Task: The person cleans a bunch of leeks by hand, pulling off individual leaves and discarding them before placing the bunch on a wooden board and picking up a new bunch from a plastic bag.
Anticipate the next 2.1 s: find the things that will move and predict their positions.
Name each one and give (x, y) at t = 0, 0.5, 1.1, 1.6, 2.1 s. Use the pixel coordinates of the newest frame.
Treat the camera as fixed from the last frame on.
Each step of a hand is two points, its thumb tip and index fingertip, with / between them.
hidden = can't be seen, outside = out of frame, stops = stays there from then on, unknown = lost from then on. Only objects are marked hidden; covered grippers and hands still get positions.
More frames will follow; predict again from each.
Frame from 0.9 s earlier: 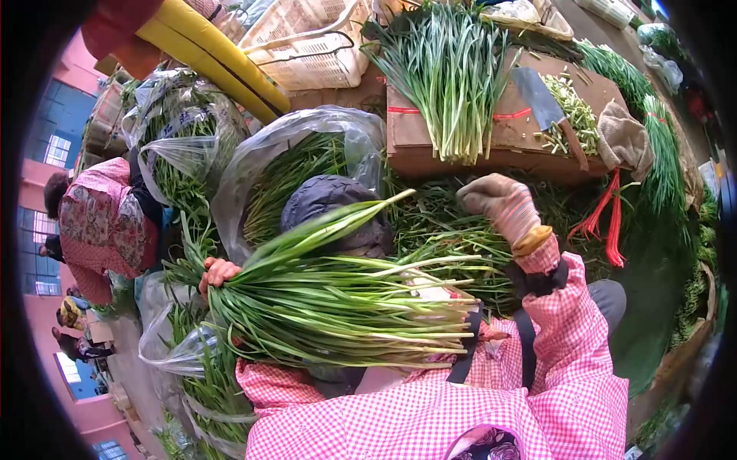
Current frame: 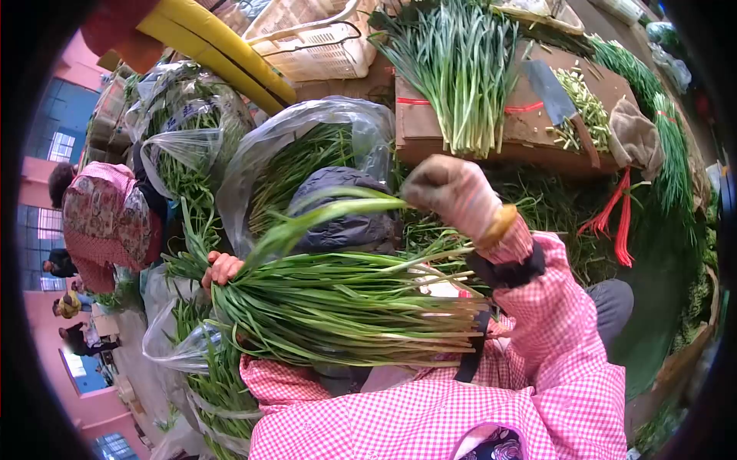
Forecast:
bunch of long green leeks: (340, 301) (347, 298) (348, 294) (352, 294) (357, 297)
left hand: (208, 272)/(209, 260) (212, 274)/(214, 260) (213, 260)/(216, 244) (217, 262)/(217, 249) (218, 269)/(219, 256)
right hand: (407, 221)/(407, 213) (451, 221)/(437, 193) (469, 231)/(469, 231) (548, 229)/(547, 227) (447, 271)/(429, 250)

